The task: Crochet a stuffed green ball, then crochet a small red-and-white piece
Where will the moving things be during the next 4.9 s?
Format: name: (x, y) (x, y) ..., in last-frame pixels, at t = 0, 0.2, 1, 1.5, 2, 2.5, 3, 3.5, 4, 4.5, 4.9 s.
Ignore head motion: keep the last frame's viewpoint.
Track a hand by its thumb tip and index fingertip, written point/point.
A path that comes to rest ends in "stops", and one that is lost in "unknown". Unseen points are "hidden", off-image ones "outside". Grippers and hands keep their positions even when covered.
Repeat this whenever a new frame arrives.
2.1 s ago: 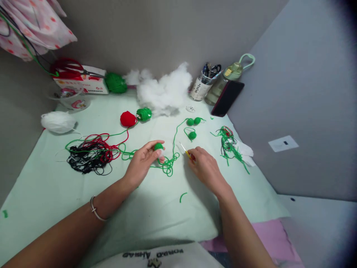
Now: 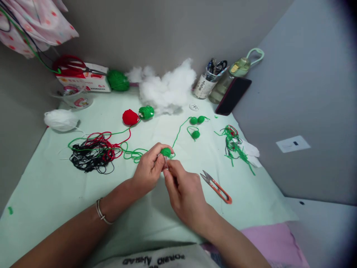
small green crocheted ball with stuffing: (166, 153) (164, 151) (163, 145) (159, 143) (162, 144) (167, 146) (168, 148) (168, 147) (165, 149) (167, 147) (159, 150)
yellow-handled crochet hook: (169, 168) (169, 166) (183, 154) (191, 151) (193, 151) stops
left hand: (168, 153)/(172, 155) (164, 150)/(170, 152) (165, 143)/(170, 142) (161, 139)/(167, 143) (163, 142)/(169, 136) (168, 146)/(171, 139) (173, 150)/(170, 144) (170, 146)/(166, 144) (170, 150)/(164, 146) (169, 147)/(164, 146) (164, 150)/(158, 147)
right hand: (165, 173)/(159, 172) (164, 167)/(162, 171) (166, 150)/(169, 153) (180, 147)/(180, 143) (174, 156)/(177, 168) (167, 151)/(166, 163) (169, 152)/(178, 166) (168, 151)/(175, 161) (169, 155)/(174, 168) (169, 147)/(175, 159) (164, 159)/(164, 168)

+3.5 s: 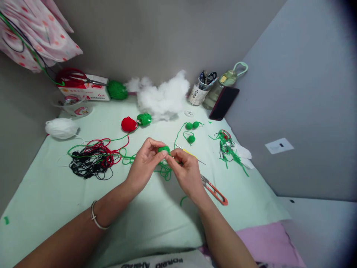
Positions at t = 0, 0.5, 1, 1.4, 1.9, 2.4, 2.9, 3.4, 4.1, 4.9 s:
small green crocheted ball with stuffing: (164, 151) (161, 154) (163, 151) (156, 154) (162, 149) (159, 154) (159, 153) (160, 150) (157, 149) (153, 142)
loose green working yarn: (165, 170) (165, 170) (165, 170) (165, 170) (165, 170) (165, 170) (165, 170) (165, 170) (165, 170) (154, 164)
left hand: (166, 151)/(162, 149) (166, 154)/(161, 150) (165, 152)/(161, 150) (161, 154)/(155, 152) (164, 149)/(159, 147) (163, 150)/(155, 153) (164, 151)/(157, 151) (165, 153)/(160, 146) (160, 148)/(155, 143) (157, 141)/(154, 138)
right hand: (165, 155)/(171, 165) (165, 159)/(170, 171) (165, 151)/(171, 162) (161, 162)/(161, 171) (165, 150)/(166, 161) (163, 160)/(161, 167) (163, 155)/(163, 164) (161, 151)/(166, 162) (159, 155)/(160, 161) (154, 161)/(149, 170)

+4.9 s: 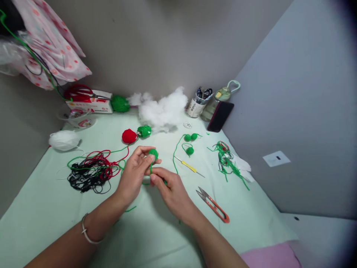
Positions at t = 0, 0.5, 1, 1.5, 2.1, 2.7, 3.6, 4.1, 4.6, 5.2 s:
small green crocheted ball with stuffing: (153, 155) (155, 159) (165, 166) (164, 165) (159, 162) (161, 166) (156, 158) (164, 165) (163, 167) (157, 162)
yellow-handled crochet hook: (189, 167) (187, 165) (176, 170) (176, 166) (181, 189) (172, 184) (178, 177) (181, 174) (181, 176) (179, 170)
loose green working yarn: (153, 178) (164, 182) stops
left hand: (157, 154)/(154, 151) (159, 160)/(159, 152) (170, 171)/(168, 164) (168, 166)/(168, 159) (163, 165)/(163, 157) (163, 166)/(165, 163) (159, 160)/(159, 152) (167, 166)/(165, 160) (167, 169)/(164, 162) (162, 163)/(157, 158)
right hand: (153, 175)/(148, 184) (191, 168)/(185, 169) (163, 170)/(172, 168) (175, 163)/(170, 165) (167, 172)/(161, 177) (164, 177)/(160, 181) (170, 172)/(166, 174) (165, 167)/(171, 176) (166, 172)/(168, 178) (179, 164)/(172, 160)

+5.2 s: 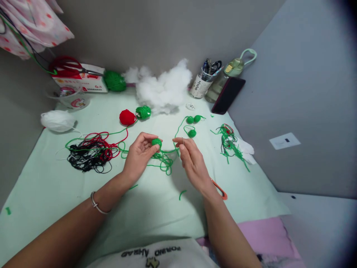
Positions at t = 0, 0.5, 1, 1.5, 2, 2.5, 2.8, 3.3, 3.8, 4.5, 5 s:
small green crocheted ball with stuffing: (157, 144) (161, 145) (162, 149) (163, 150) (155, 140) (160, 145) (162, 148) (158, 149) (161, 148) (160, 144) (159, 140)
yellow-handled crochet hook: (180, 151) (181, 174) (184, 171) (171, 165) (188, 148) (187, 148) (186, 147) (200, 152) stops
left hand: (162, 145)/(156, 139) (164, 148)/(166, 139) (165, 150)/(169, 144) (162, 152)/(167, 148) (158, 140)/(155, 136) (165, 145)/(166, 141) (170, 149)/(163, 145) (163, 150)/(161, 146) (166, 147)/(164, 143) (163, 144)/(166, 137) (161, 142)/(160, 136)
right hand: (180, 145)/(172, 141) (164, 153)/(159, 166) (166, 151)/(165, 161) (162, 157)/(163, 168) (185, 146)/(181, 150) (175, 145)/(176, 157) (174, 147)/(175, 147) (161, 156)/(163, 166) (161, 156)/(162, 167) (159, 153)/(160, 144) (171, 148)/(171, 158)

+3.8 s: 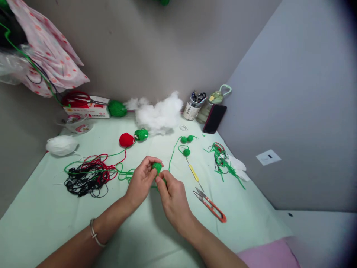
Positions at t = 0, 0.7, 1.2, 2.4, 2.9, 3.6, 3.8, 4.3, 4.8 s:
small green crocheted ball with stuffing: (157, 168) (157, 165) (155, 161) (159, 167) (155, 161) stops
yellow-handled crochet hook: (194, 173) (194, 173) (194, 173) (194, 173) (194, 173) (185, 170) (180, 177) (174, 188) (177, 187)
loose green working yarn: (155, 185) (155, 185) (155, 185) (155, 185) (149, 180) (158, 183) stops
left hand: (162, 168)/(160, 163) (159, 165)/(161, 158) (157, 163)/(156, 157) (161, 166)/(160, 164) (155, 159)/(158, 160) (157, 160)/(162, 156) (159, 161)/(161, 157) (160, 165)/(160, 159) (160, 165)/(160, 158)
right hand: (157, 177)/(158, 187) (155, 174)/(156, 164) (166, 168)/(166, 178) (157, 172)/(159, 184) (152, 179)/(147, 187) (185, 173)/(182, 173) (176, 169)/(170, 168) (164, 175)/(155, 177) (165, 174)/(159, 178)

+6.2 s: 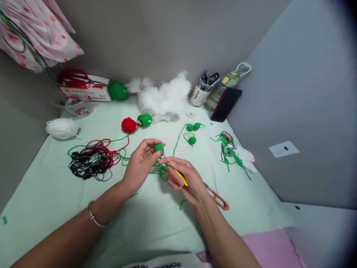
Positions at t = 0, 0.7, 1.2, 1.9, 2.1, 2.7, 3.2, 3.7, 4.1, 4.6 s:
small green crocheted ball with stuffing: (159, 149) (157, 149) (161, 151) (155, 150) (153, 149) (153, 150) (153, 150) (154, 150) (159, 154) (167, 162)
yellow-handled crochet hook: (181, 177) (177, 181) (185, 161) (177, 180) (215, 190) (193, 179) (179, 172) (177, 194) (197, 173) (209, 162)
loose green working yarn: (162, 171) (162, 171) (162, 171) (160, 170) (162, 185) (172, 208) (170, 204) (170, 206) (174, 203) (174, 203)
left hand: (163, 151)/(161, 144) (158, 150)/(157, 145) (166, 152)/(165, 145) (160, 152)/(161, 149) (156, 148)/(159, 145) (157, 148)/(157, 147) (160, 149)/(160, 147) (160, 149)/(160, 147) (164, 152)/(165, 152) (172, 161)/(173, 162)
right hand: (168, 161)/(160, 163) (160, 173)/(149, 179) (174, 157)/(173, 154) (161, 181)/(166, 191) (197, 193)/(183, 196) (196, 161)/(193, 163) (163, 163)/(164, 172) (154, 198)/(156, 207) (200, 152)/(182, 162) (234, 147)/(203, 156)

